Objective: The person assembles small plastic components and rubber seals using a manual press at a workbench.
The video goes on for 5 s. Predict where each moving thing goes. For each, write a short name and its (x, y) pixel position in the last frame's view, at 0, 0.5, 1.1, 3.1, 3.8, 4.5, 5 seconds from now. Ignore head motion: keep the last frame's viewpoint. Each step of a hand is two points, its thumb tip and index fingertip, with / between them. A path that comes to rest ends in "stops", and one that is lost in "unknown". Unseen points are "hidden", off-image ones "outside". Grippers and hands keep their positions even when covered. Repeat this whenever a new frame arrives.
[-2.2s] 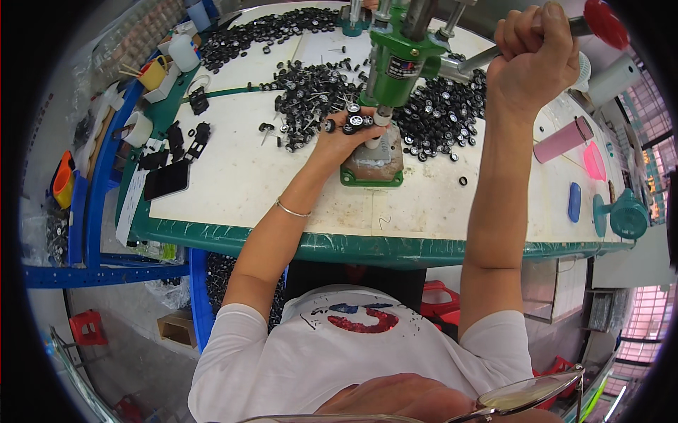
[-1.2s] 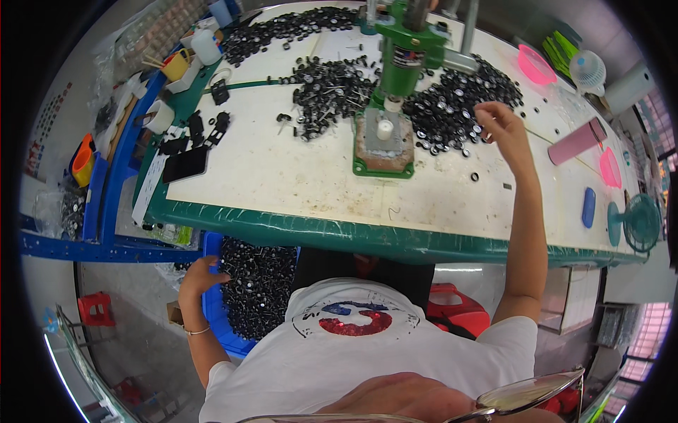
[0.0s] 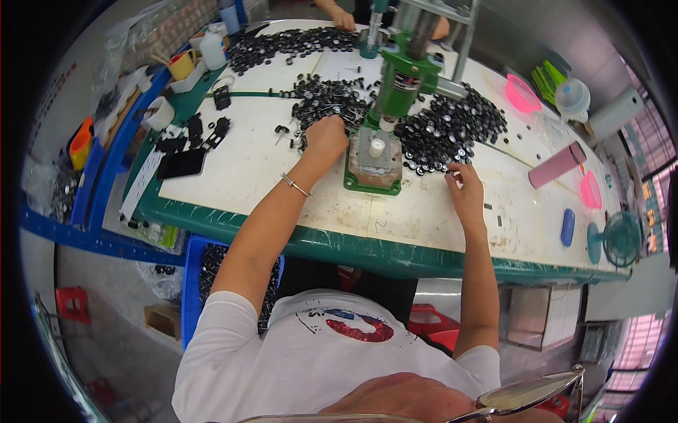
metal press lever with red knob: (466, 42) (466, 42) (466, 42) (479, 58) (490, 29) (464, 56) (464, 56)
bunch of black toy wheel axles: hidden (344, 136) (361, 125) (383, 138) (384, 139) (343, 127) (329, 142)
small black toy wheel: (457, 177) (382, 143) (377, 141) (381, 148) hidden hidden hidden
left hand: (340, 135)/(336, 136) (346, 134)/(346, 132) (360, 132)/(360, 128) (386, 140)/(389, 133) (389, 145)/(390, 129) (345, 135)/(342, 131) (335, 146)/(337, 144)
right hand: (448, 178)/(449, 169) (384, 150)/(385, 138) (377, 149)/(378, 138) outside/(512, 15) outside/(498, 6) (420, 175)/(424, 168) (413, 168)/(419, 165)

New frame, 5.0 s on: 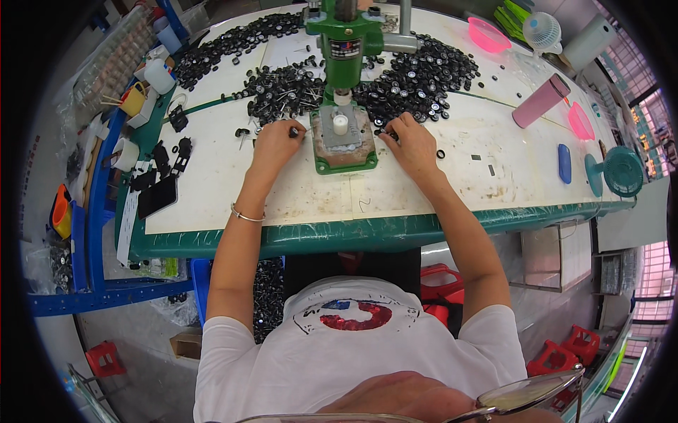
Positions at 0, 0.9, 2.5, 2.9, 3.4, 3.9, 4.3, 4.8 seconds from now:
metal press lever with red knob: (406, 15) (406, 15) outside outside outside (403, 6) stops
bunch of black toy wheel axles: (293, 132) (282, 126) (323, 119) (325, 118) (276, 116) (293, 113) (289, 135) (292, 136)
small black toy wheel: (386, 132) (343, 122) (346, 124) hidden hidden hidden hidden hidden
small black toy wheel: hidden hidden hidden hidden hidden (392, 140) (393, 136) (340, 121)
left hand: (300, 134)/(302, 131) (309, 124)/(310, 116) (349, 115)/(348, 110) (354, 119)/(352, 114) (293, 112)/(292, 114) (300, 115)/(292, 114) (292, 134)/(294, 126) (309, 138)/(300, 136)
right hand: (386, 137)/(392, 132) (344, 114)/(344, 113) outside/(497, 8) outside outside (395, 148)/(401, 141) (397, 142)/(402, 138) (348, 127)/(343, 116)

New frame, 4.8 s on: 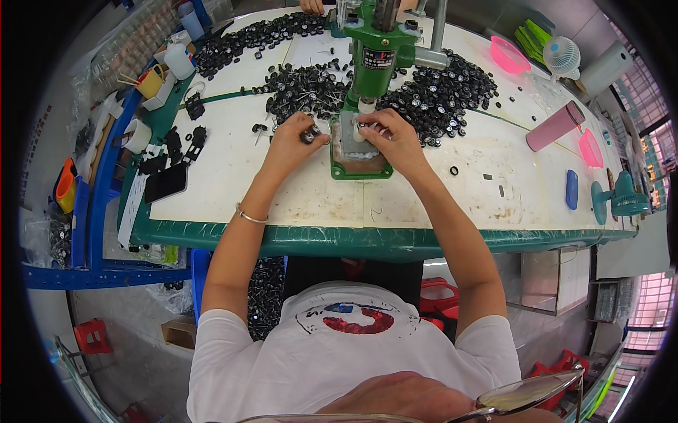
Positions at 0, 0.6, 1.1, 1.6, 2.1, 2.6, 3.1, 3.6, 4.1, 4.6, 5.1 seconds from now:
metal press lever with red knob: (440, 23) (440, 23) (440, 23) (439, 17) (496, 19) (441, 14) stops
bunch of black toy wheel axles: (308, 135) (310, 120) (344, 115) (342, 117) (342, 120) (323, 109) (322, 110) (308, 114) (316, 119) (345, 114) (345, 117)
small black toy wheel: hidden hidden hidden hidden hidden hidden hidden (397, 133) (360, 124) stops
left hand: (326, 139)/(316, 135) (338, 121)/(339, 116) (368, 121)/(366, 116) (366, 121)/(364, 113) (367, 124)/(365, 115) (334, 98)/(336, 96) (319, 120)/(313, 117) (315, 123)/(310, 122) (338, 122)/(341, 116) (367, 120)/(364, 113) (367, 123)/(365, 115)
right hand: (366, 132)/(362, 120) (379, 127)/(385, 102) (450, 24)/(436, 20) outside (552, 21)/(529, 37) outside (429, 111)/(426, 112) (403, 138)/(403, 132) (363, 122)/(360, 118) (458, 69)/(445, 66) outside

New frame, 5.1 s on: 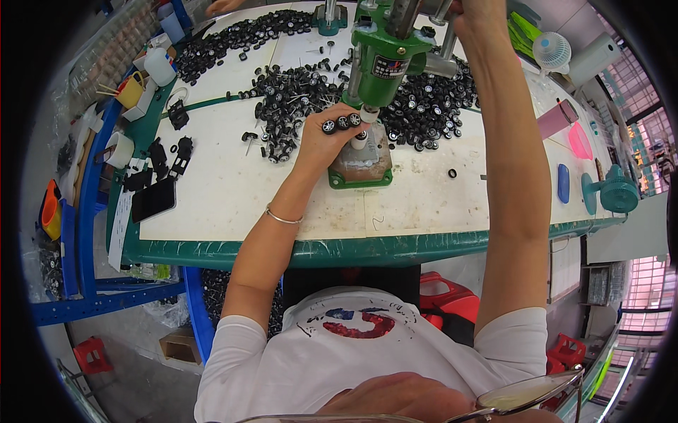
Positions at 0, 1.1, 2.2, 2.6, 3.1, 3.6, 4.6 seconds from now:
bunch of black toy wheel axles: (341, 124) (307, 111) (284, 167) (310, 173) (277, 156) (317, 142) (336, 119)
small black toy wheel: hidden hidden (417, 145) (419, 144) (429, 148) (358, 133) (362, 134)
left hand: (365, 130)/(362, 121) (323, 99)/(328, 98) (291, 163)/(302, 152) (317, 178)/(313, 165) (303, 150)/(303, 147) (339, 137)/(340, 130) (366, 125)/(361, 119)
right hand: outside outside (421, 149)/(422, 142) (417, 150)/(420, 144) (427, 154)/(428, 149) (364, 138)/(362, 129) (384, 118)/(383, 104)

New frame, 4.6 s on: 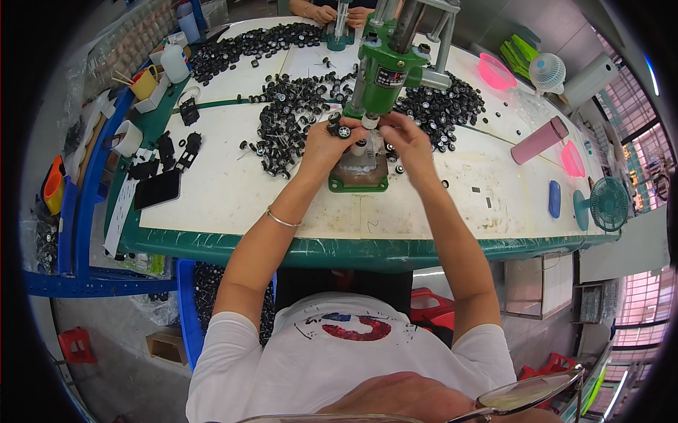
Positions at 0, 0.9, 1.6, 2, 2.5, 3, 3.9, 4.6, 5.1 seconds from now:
metal press lever with red knob: (446, 38) (465, 38) (445, 45) (447, 49) (447, 49) (447, 49) (453, 36) (466, 40) (442, 41)
bunch of black toy wheel axles: (339, 128) (340, 128) (331, 124) (299, 161) (297, 163) (329, 133) (340, 128) (339, 126) (241, 248)
small black toy wheel: (399, 169) (399, 169) (399, 169) (399, 169) (393, 155) (360, 141) (359, 142) (359, 142) hidden
left hand: (366, 134)/(361, 129) (364, 137)/(362, 130) (351, 127)/(348, 125) (319, 166)/(308, 170) (321, 169)/(317, 162) (355, 140)/(348, 136) (363, 135)/(355, 127) (361, 132)/(355, 127) (244, 274)/(247, 250)
right hand: (383, 130)/(383, 117) outside/(504, 18) outside (438, 101)/(431, 105) (398, 162)/(399, 155) (366, 130)/(363, 128) outside outside/(496, 4) (473, 41)/(459, 42)

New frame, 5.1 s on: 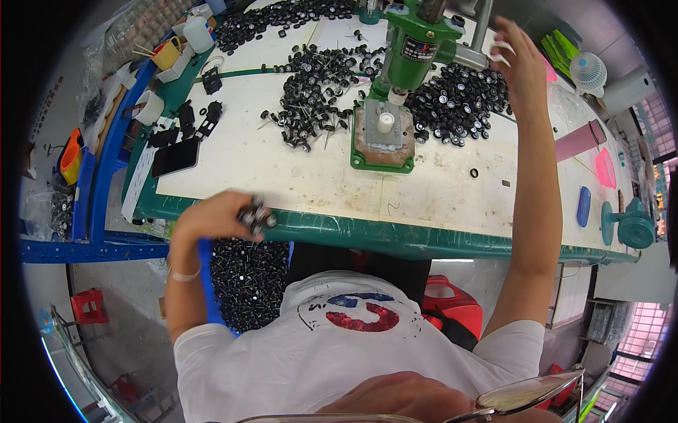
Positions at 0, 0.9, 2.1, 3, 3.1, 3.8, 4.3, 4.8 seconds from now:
metal press lever with red knob: (483, 23) (483, 23) (483, 23) (541, 31) (545, 37) (481, 25) stops
small black toy wheel: hidden (417, 124) (390, 120) (390, 120) (390, 120) hidden hidden hidden
metal axle with black wheel: hidden (321, 132) (394, 108) (393, 110) (391, 111) (321, 113) (334, 128) (338, 123)
small black toy wheel: hidden hidden hidden hidden hidden hidden (426, 134) (400, 112)
left hand: (257, 244)/(262, 219) (318, 138)/(315, 136) (396, 115)/(395, 109) (396, 112)/(396, 105) (394, 114)/(394, 106) (335, 115)/(337, 113) (342, 132)/(338, 127) (342, 130)/(335, 125)
right hand: (517, 24)/(502, 24) (427, 134)/(422, 125) (460, 84)/(454, 75) (580, 21)/(565, 44) (584, 39)/(566, 54) outside (427, 139)/(430, 132) (407, 118)/(403, 108)

